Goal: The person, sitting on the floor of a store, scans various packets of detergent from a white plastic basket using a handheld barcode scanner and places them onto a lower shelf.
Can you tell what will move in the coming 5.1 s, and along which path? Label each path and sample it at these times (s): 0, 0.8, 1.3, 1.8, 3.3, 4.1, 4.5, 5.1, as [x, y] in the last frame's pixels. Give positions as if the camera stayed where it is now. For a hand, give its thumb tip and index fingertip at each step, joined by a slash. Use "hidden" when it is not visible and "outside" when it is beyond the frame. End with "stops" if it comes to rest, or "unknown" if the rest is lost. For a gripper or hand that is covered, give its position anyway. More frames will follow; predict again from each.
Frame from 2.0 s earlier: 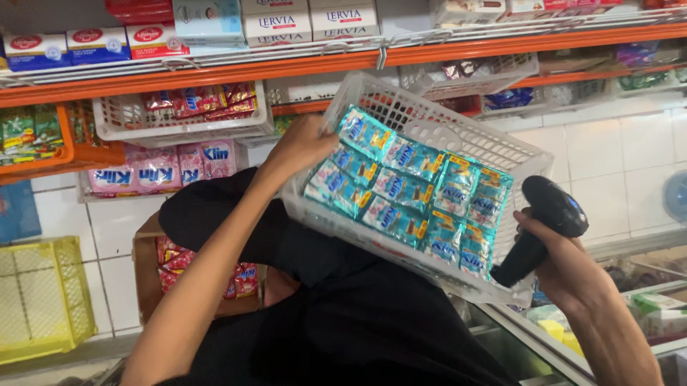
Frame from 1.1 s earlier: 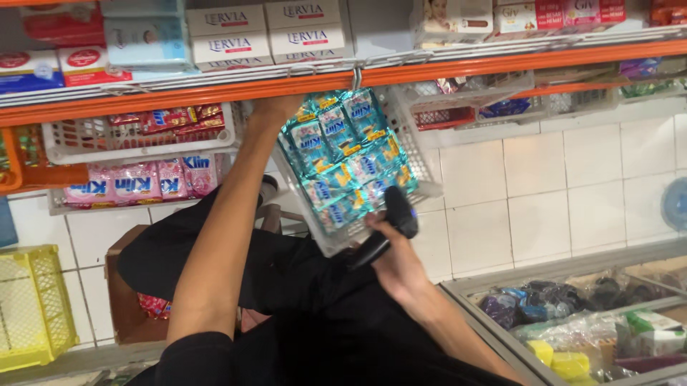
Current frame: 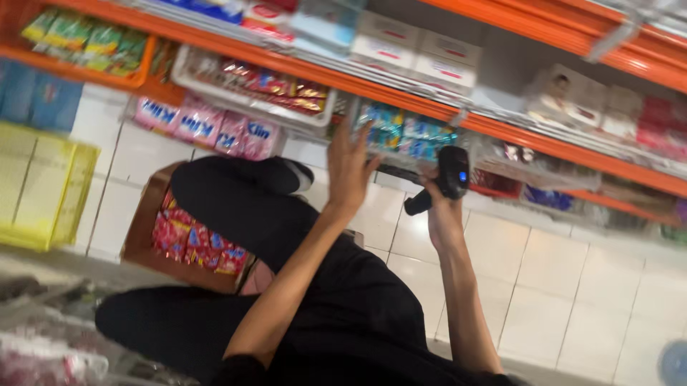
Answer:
white basket of teal detergent packets: [406, 137] [449, 46] stops
black handheld barcode scanner: [448, 177] [404, 174] [412, 176] [366, 146] [259, 237] [275, 244] [245, 245] [245, 245]
white basket of red detergent packets: [255, 88] [329, 89] [300, 98] [270, 153] [197, 214] [215, 196] stops
left hand: [380, 156]/[371, 118] [348, 89]/[305, 110] [318, 132]/[286, 129] [262, 240]/[231, 214] [240, 255]/[222, 250] [242, 239]/[237, 238] [217, 219]/[179, 217] [201, 220]/[172, 218]
right hand: [422, 184]/[437, 163] [378, 189]/[381, 177] [385, 191]/[387, 178] [330, 158]/[344, 137] [261, 254]/[256, 243] [281, 261]/[273, 256] [194, 211]/[183, 204] [200, 220]/[185, 213]

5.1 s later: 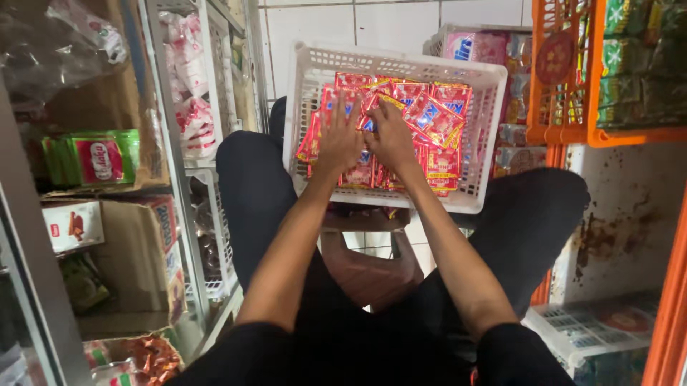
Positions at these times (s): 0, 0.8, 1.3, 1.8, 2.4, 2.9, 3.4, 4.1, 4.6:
red Klin detergent packet: [384, 113] [369, 129] [364, 130] [398, 137] [383, 152] [386, 146] [391, 157] [360, 150] [390, 157]
left hand: [363, 130]/[360, 94] [313, 172]/[302, 135] [341, 179]/[324, 143] [367, 184]/[363, 154] [334, 133]/[334, 131] [339, 126]/[338, 119] [354, 134]/[364, 119] [356, 106]/[365, 86] [353, 135]/[361, 125]
right hand: [364, 133]/[371, 111] [365, 123]/[362, 117] [367, 134]/[356, 124] [400, 121]/[392, 110] [383, 162]/[377, 121] [380, 131]/[378, 121] [381, 127]/[384, 133] [362, 140]/[362, 118] [395, 142]/[385, 121]

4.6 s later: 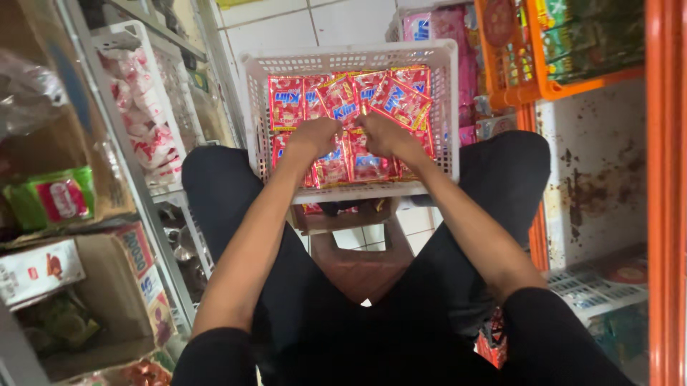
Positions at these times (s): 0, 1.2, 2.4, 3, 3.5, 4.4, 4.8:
white basket of red detergent packets: [350, 120] [350, 120] [350, 120] [367, 181] [352, 147] [357, 184] [359, 174]
red Klin detergent packet: [400, 104] [415, 130] [407, 135] stops
left hand: [330, 145]/[336, 133] [369, 207]/[365, 194] [347, 138]/[324, 107] [269, 197]/[268, 180] [329, 193]/[328, 174] [278, 190]/[280, 176] [270, 169]/[268, 154]
right hand: [371, 141]/[356, 124] [398, 158]/[410, 139] [390, 156]/[386, 142] [333, 217]/[340, 197] [381, 177]/[394, 162] [360, 200]/[378, 166] [299, 170]/[312, 164]

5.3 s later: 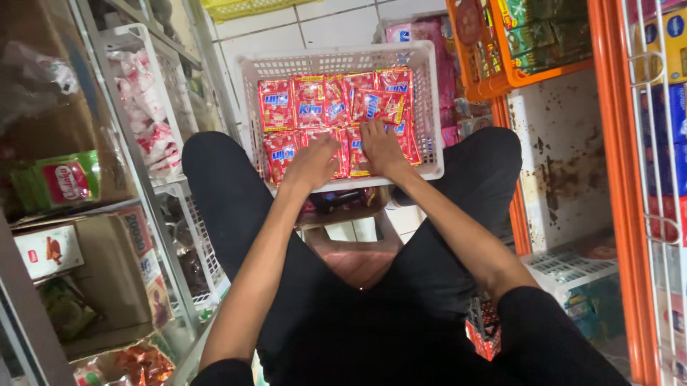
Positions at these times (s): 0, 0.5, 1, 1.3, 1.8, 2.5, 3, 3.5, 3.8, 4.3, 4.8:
white basket of red detergent packets: [339, 118] [339, 118] [339, 118] [339, 118] [339, 118] [339, 118] [339, 118] [339, 118] [339, 118] [326, 130] [331, 124]
left hand: [334, 160]/[336, 144] [336, 172]/[334, 152] [345, 116]/[335, 92] [341, 123]/[340, 99] [323, 113]/[312, 84] [347, 105]/[350, 75] [368, 136]/[357, 112] [376, 161]/[368, 126] [375, 161]/[376, 138] [241, 139]/[222, 119] [272, 139]/[257, 126]
right hand: [360, 166]/[367, 125] [359, 162]/[357, 127] [364, 128]/[382, 100] [374, 116]/[388, 110] [385, 104]/[387, 94] [358, 105]/[370, 75] [380, 142]/[384, 106] [395, 162]/[388, 126] [398, 163]/[395, 122] [411, 125]/[420, 116] [412, 126]/[427, 104]

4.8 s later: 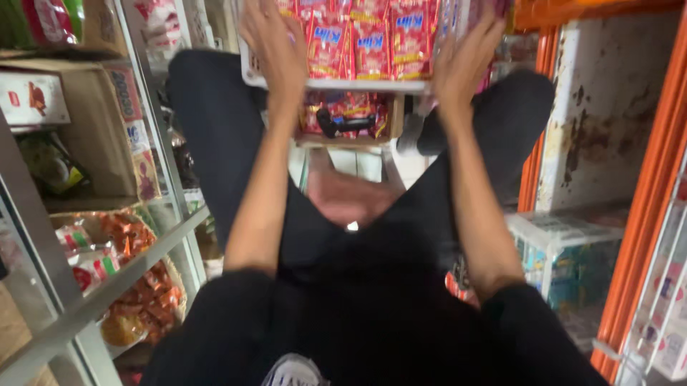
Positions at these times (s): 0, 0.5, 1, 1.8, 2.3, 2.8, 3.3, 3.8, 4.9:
black handheld barcode scanner: [341, 122] [341, 122] [341, 122] [348, 126] [351, 129] [442, 257] [456, 330] [375, 293] [578, 3]
red Klin detergent packet: hidden hidden hidden hidden [322, 126] [360, 201] outside [341, 192] outside
left hand: [288, 21]/outside [357, 144]/[356, 128] [358, 159]/[367, 134] [346, 93]/[333, 83] [345, 91]/[344, 97] [354, 149]/[367, 149] [358, 257]/[400, 224] [342, 100]/[360, 64] [454, 4]/outside
right hand: [451, 41]/[477, 15] [376, 177]/[373, 167] [385, 169]/[383, 152] [345, 119]/[340, 97] [356, 143]/[375, 132] [417, 236]/[418, 233] [395, 276]/[428, 267] [356, 265]/[362, 253] [513, 26]/[513, 29]

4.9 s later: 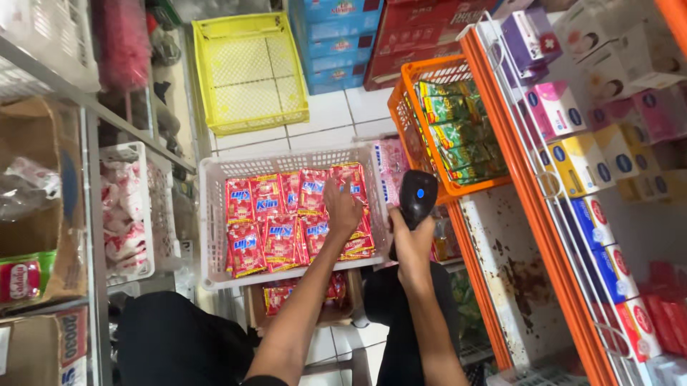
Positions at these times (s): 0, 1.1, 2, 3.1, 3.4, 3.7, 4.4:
black handheld barcode scanner: [416, 199] [329, 242] [315, 287] [291, 300] [294, 292] [343, 245] [352, 228]
red Klin detergent packet: hidden hidden [307, 327] [255, 224] [258, 225] [295, 258] [321, 239]
left hand: [357, 197]/[343, 175] [303, 284]/[304, 282] [302, 321]/[308, 315] [258, 225]/[266, 222] [259, 226]/[267, 220] [275, 229]/[294, 224] [325, 238]/[304, 213]
right hand: [391, 212]/[393, 214] [338, 266]/[346, 267] [326, 306]/[330, 291] [287, 318]/[292, 309] [284, 311]/[293, 305] [317, 269]/[325, 258] [342, 236]/[352, 221]

